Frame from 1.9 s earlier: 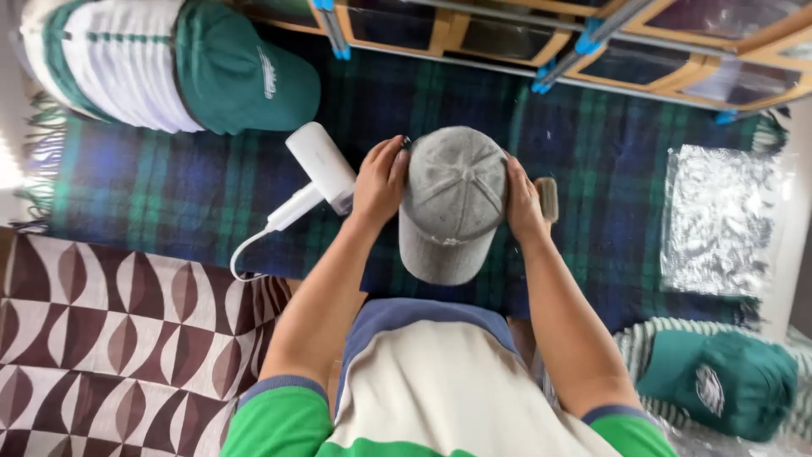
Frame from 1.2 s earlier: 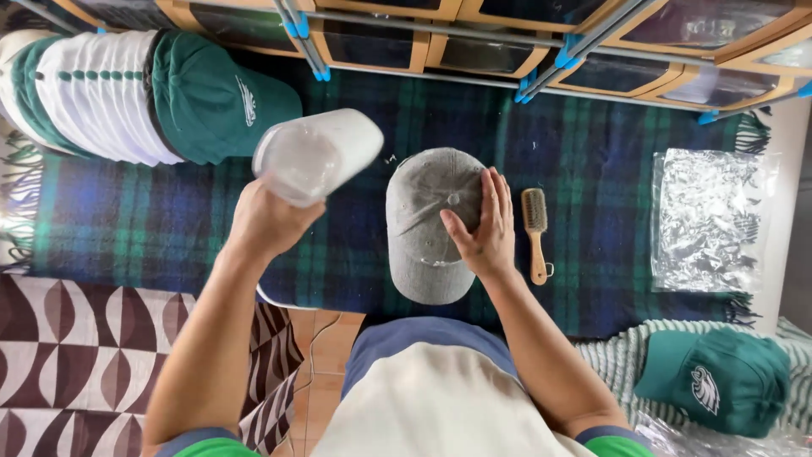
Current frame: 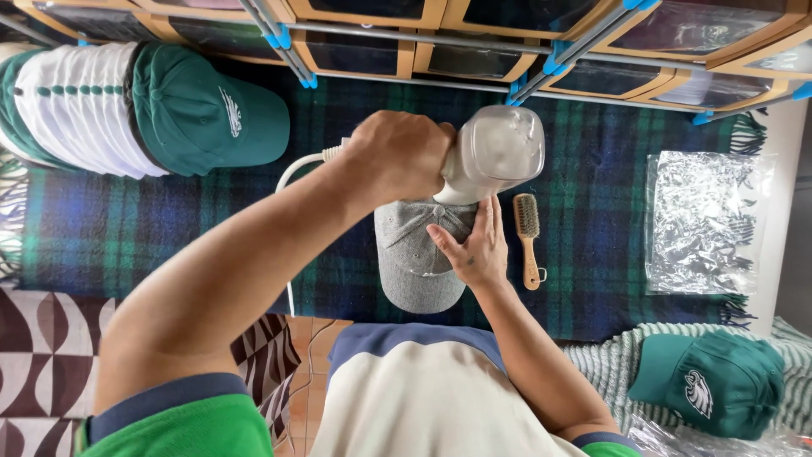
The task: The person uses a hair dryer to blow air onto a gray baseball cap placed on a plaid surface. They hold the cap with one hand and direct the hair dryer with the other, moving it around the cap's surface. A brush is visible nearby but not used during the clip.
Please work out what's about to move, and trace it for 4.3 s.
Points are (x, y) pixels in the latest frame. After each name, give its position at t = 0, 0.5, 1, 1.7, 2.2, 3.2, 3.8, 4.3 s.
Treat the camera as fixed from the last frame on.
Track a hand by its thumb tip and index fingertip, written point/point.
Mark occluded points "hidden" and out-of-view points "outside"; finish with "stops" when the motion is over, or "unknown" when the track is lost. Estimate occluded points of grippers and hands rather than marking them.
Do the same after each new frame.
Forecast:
white handheld hair dryer: (487, 156) (493, 154) (491, 158) (446, 144) (334, 150) (326, 187) (328, 205) (372, 193)
left hand: (436, 180)/(432, 160) (438, 177)/(438, 167) (430, 182)/(428, 171) (398, 178)/(398, 156) (330, 186)/(315, 176) (323, 223)/(321, 219) (332, 240)/(324, 241) (362, 237)/(331, 220)
right hand: (430, 233)/(487, 188) (431, 229)/(489, 188) (432, 232)/(490, 188) (439, 229)/(489, 184) (463, 187)/(475, 169) (466, 175)/(464, 158) stops

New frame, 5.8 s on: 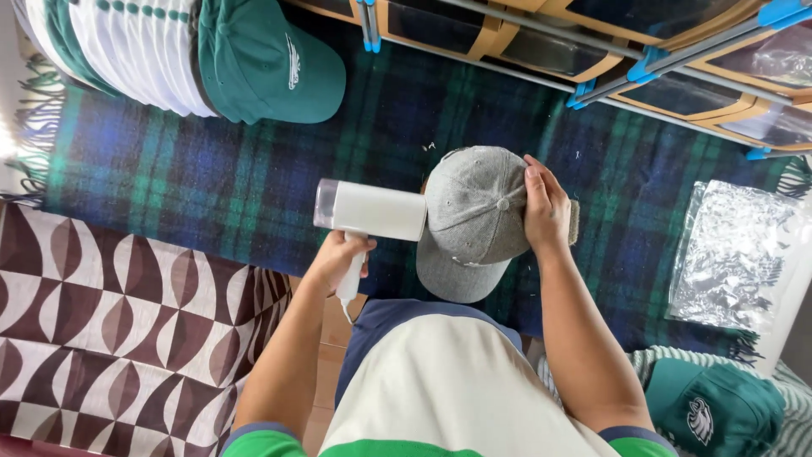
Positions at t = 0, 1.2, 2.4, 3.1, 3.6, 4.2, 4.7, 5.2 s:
white handheld hair dryer: (368, 212) (375, 176) (554, 129) (371, 169) (365, 210) (646, 217) (606, 204) (598, 207)
left hand: (374, 241)/(367, 236) (381, 208)/(373, 205) (506, 153)/(497, 130) (367, 197)/(358, 197) (373, 249)/(363, 245) (462, 263)/(434, 232) (418, 257)/(420, 252) (471, 180)/(473, 161)
right hand: (532, 166)/(526, 157) (534, 166)/(526, 155) (546, 178)/(528, 166) (541, 169)/(524, 158) (550, 199)/(560, 186) (603, 267)/(600, 274) (591, 244)/(602, 266) (599, 248)/(611, 244)

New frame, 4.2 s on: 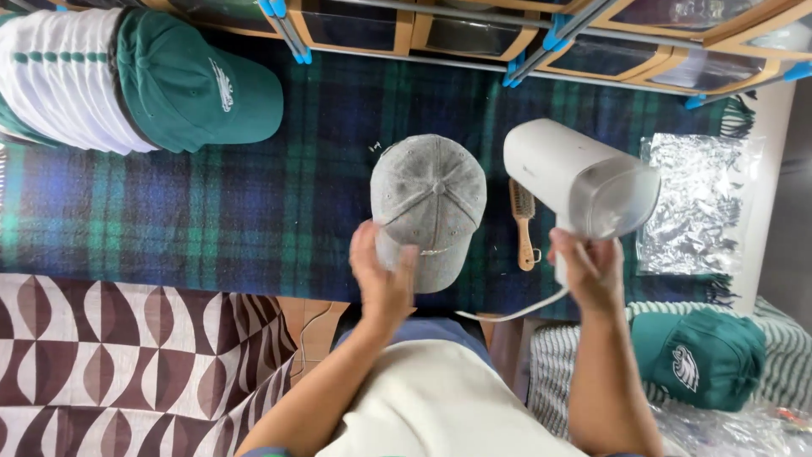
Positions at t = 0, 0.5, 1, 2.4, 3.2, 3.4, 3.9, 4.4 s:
white handheld hair dryer: (577, 180) (531, 174) (529, 178) (513, 160) (528, 123) (541, 163) (513, 120) (523, 181)
left hand: (418, 256)/(385, 231) (388, 260)/(389, 254) (408, 174)/(409, 156) (441, 133)/(440, 135) (416, 121)/(416, 123) (405, 166)/(393, 139) (423, 195)/(403, 163) (421, 194)/(400, 161)
right hand: (547, 235)/(547, 243) (524, 215)/(540, 234) (536, 217)/(548, 212) (528, 202)/(535, 173) (551, 144)/(545, 166) (550, 201)/(547, 206) (537, 139)/(530, 159) (530, 224)/(538, 249)

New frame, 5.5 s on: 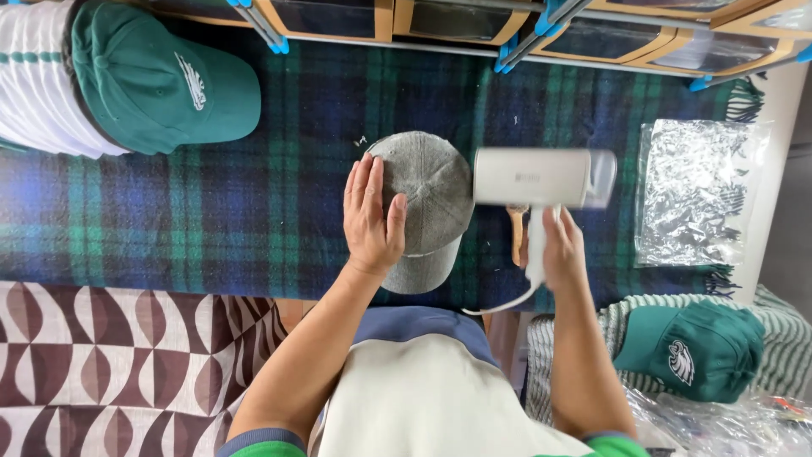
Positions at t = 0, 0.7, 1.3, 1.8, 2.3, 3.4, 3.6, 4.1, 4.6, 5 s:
white handheld hair dryer: (543, 179) (533, 170) (490, 143) (500, 119) (526, 156) (511, 131) (531, 207) (509, 225) (494, 259) (482, 241)
left hand: (400, 200)/(376, 164) (406, 193)/(380, 155) (410, 128)/(421, 132) (412, 148)/(418, 145) (415, 141)/(414, 139) (355, 184)/(350, 165) (358, 234)/(353, 215) (363, 235)/(371, 242) stops
right hand: (542, 216)/(528, 215) (541, 203)/(535, 205) (497, 181)/(518, 178) (523, 128)/(517, 151) (544, 176)/(529, 189) (534, 154)/(524, 166) (542, 229)/(528, 235) (494, 269)/(502, 295) (480, 302)/(480, 295) (474, 291)/(481, 280)

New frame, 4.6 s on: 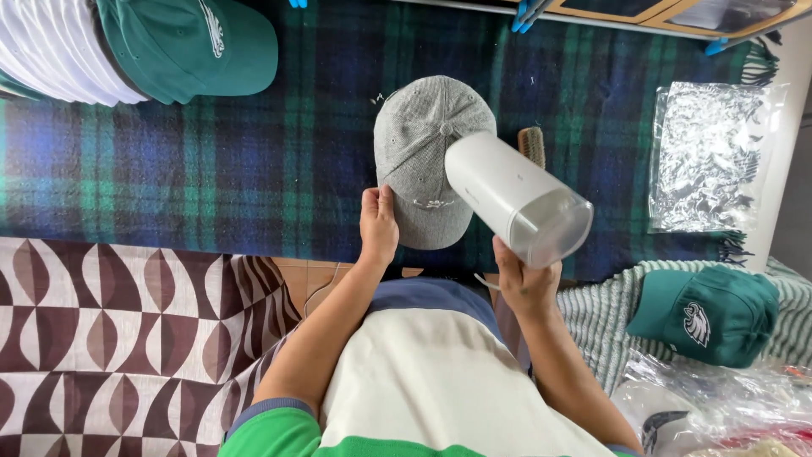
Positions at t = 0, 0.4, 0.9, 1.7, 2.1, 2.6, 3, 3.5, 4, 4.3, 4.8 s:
white handheld hair dryer: (516, 199) (506, 181) (501, 247) (517, 197) (517, 179) (516, 237) (557, 171) (555, 178) (536, 101) (595, 150) (381, 185)
left hand: (382, 190)/(391, 202) (382, 190)/(390, 201) (381, 191)/(388, 204) (383, 193)/(390, 205) (383, 192)/(390, 205) (381, 185)/(379, 186) (454, 85)/(458, 77) (448, 71)/(458, 70) (443, 68)/(452, 71) (426, 119)/(428, 102) (413, 231)/(363, 190)
right hand: (501, 244)/(502, 236) (496, 232)/(504, 221) (484, 243)/(479, 232) (496, 227)/(516, 217) (495, 216)/(517, 210) (496, 265)/(503, 248) (539, 199)/(527, 215) (535, 205)/(528, 221) (544, 117)/(540, 138) (553, 186)/(551, 192) (465, 191)/(465, 186)

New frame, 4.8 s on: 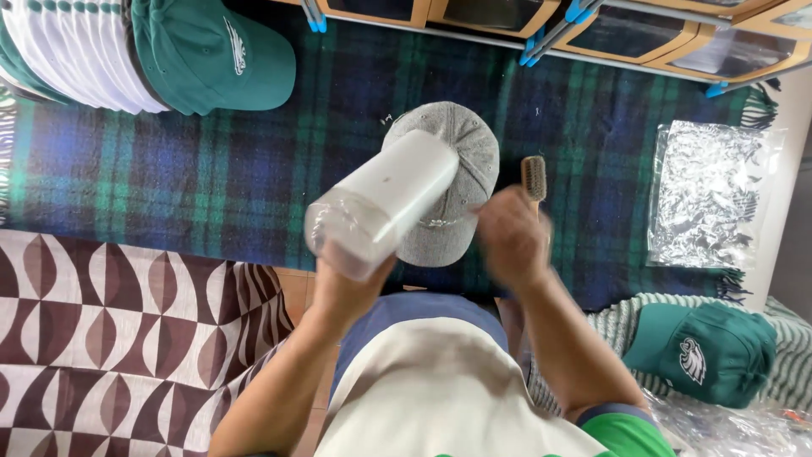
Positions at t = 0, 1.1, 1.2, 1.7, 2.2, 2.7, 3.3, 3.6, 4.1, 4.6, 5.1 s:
white handheld hair dryer: (383, 203) (379, 234) (376, 253) (388, 263) (415, 213) (392, 253) (354, 222) (331, 150) (329, 144) (392, 77) (437, 76)
left hand: (412, 250)/(366, 207) (391, 261)/(378, 224) (397, 265)/(381, 228) (408, 275)/(384, 242) (409, 258)/(389, 228) (388, 284)/(376, 266) (370, 217)/(347, 209) (339, 185)/(333, 189) (337, 173)/(332, 181) (384, 127)/(361, 110) (414, 120)/(387, 96)
right hand: (464, 215)/(464, 210) (433, 101)/(424, 98) (432, 101)/(424, 98) (434, 101)/(426, 97) (433, 102)/(425, 96) (435, 101)/(427, 97) (434, 98)/(428, 97) (434, 96)/(426, 95) (437, 95)/(431, 96) (462, 90)/(454, 93) (477, 105)/(466, 111)

